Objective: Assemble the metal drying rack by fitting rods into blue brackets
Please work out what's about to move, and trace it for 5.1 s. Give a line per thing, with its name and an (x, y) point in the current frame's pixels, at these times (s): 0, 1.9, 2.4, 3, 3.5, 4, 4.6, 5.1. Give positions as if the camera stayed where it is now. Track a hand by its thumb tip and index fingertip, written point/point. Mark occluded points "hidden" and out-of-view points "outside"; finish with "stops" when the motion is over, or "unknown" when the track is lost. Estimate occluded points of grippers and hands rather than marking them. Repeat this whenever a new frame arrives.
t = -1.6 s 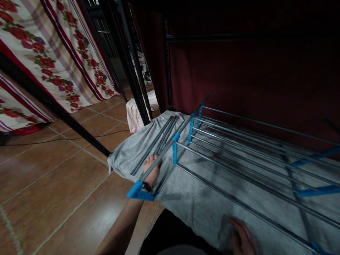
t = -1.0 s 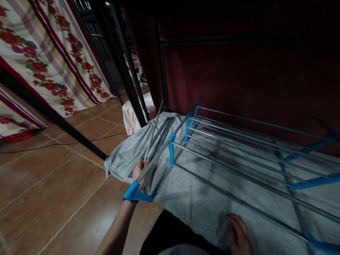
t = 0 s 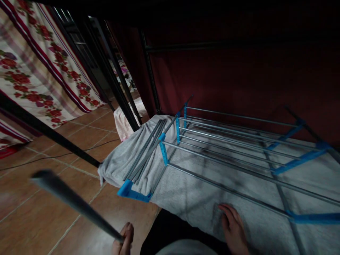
gray metal rod: (84, 208) (222, 200) (217, 197) (213, 194) (209, 193) (210, 193) (201, 184) (205, 183)
left hand: (132, 227)/(130, 238) (188, 187)/(191, 185) (195, 190)/(196, 186) (195, 190)/(196, 186) (194, 189)/(196, 185) (193, 189)/(197, 187) (195, 185)/(199, 183) (202, 185)/(204, 182)

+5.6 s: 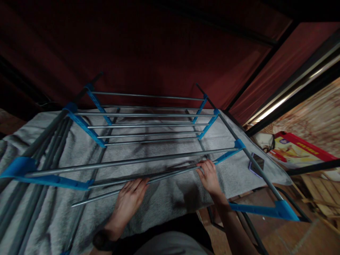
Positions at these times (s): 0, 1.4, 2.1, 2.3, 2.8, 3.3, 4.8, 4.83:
gray metal rod: (150, 182) (168, 176) (169, 175) (170, 174) (168, 174) (165, 175) (147, 176) (147, 176)
left hand: (146, 186)/(149, 180) (120, 192)/(126, 183) (110, 192)/(117, 180) (111, 190)/(117, 180) (106, 194)/(114, 181) (113, 192)/(120, 180) (115, 191)/(116, 185) (115, 191)/(116, 185)
right hand: (198, 169)/(196, 167) (192, 177)/(189, 171) (192, 177)/(189, 170) (191, 177)/(189, 169) (191, 177)/(189, 169) (190, 175)/(187, 169) (192, 168)/(187, 163) (192, 167)/(187, 163)

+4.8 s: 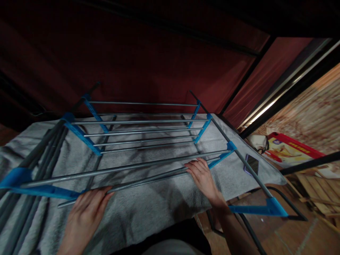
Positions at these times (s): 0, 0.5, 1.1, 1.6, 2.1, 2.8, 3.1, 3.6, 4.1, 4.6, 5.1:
gray metal rod: (143, 182) (147, 180) (166, 175) (170, 172) (170, 172) (172, 172) (168, 170) (167, 174) (167, 169) (169, 169) (170, 169)
left hand: (112, 199)/(112, 192) (112, 194)/(113, 189) (105, 196)/(107, 187) (16, 205)/(51, 192) unknown
right hand: (188, 171)/(183, 167) (192, 172)/(189, 164) (179, 175)/(173, 169) (180, 175)/(174, 169) (174, 179)/(166, 173) (71, 202)/(73, 195) (70, 203)/(66, 195) (71, 202)/(63, 199) (81, 197)/(71, 195) (82, 195)/(69, 197) (78, 197)/(68, 196)

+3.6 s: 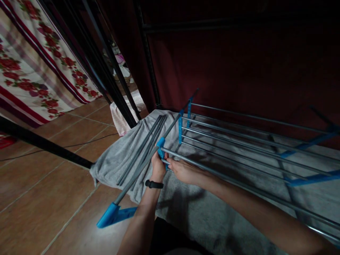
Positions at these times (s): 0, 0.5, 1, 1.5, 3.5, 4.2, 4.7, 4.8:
gray metal rod: (242, 196) (243, 191) (248, 193) (248, 194) (233, 184) (225, 180) (222, 178) (223, 178)
metal drying rack with blue brackets: (231, 156) (232, 156) (235, 158) (235, 159) (240, 162) (239, 159) stops
left hand: (156, 144)/(161, 155) (159, 147)/(166, 155) (161, 148)/(168, 157) (161, 148)/(169, 156) (193, 178)/(195, 173) (327, 218)/(333, 213) (323, 213)/(325, 211) (322, 213)/(324, 211)
right hand: (169, 166)/(164, 161) (172, 166)/(167, 161) (174, 166)/(167, 162) (172, 165)/(167, 161) outside outside outside outside

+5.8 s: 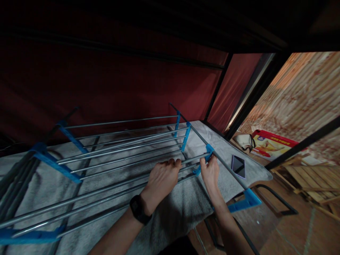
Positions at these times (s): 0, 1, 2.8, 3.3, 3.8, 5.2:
gray metal rod: (129, 192) (127, 191) (154, 183) (152, 186) (146, 188) (120, 194)
metal drying rack with blue brackets: (135, 164) (135, 165) hidden (107, 182) (120, 176) hidden
left hand: (178, 167)/(179, 166) (180, 164)/(178, 168) (175, 175)/(171, 173) outside/(11, 253) outside unknown

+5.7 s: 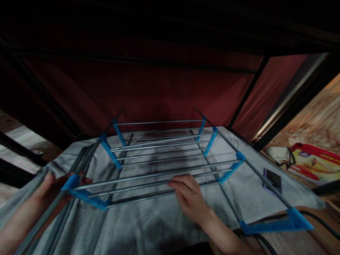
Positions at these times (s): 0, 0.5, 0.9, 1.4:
right hand: (178, 190)/(168, 186) (193, 173)/(186, 174) (151, 142)/(146, 144) (140, 148)/(141, 148)

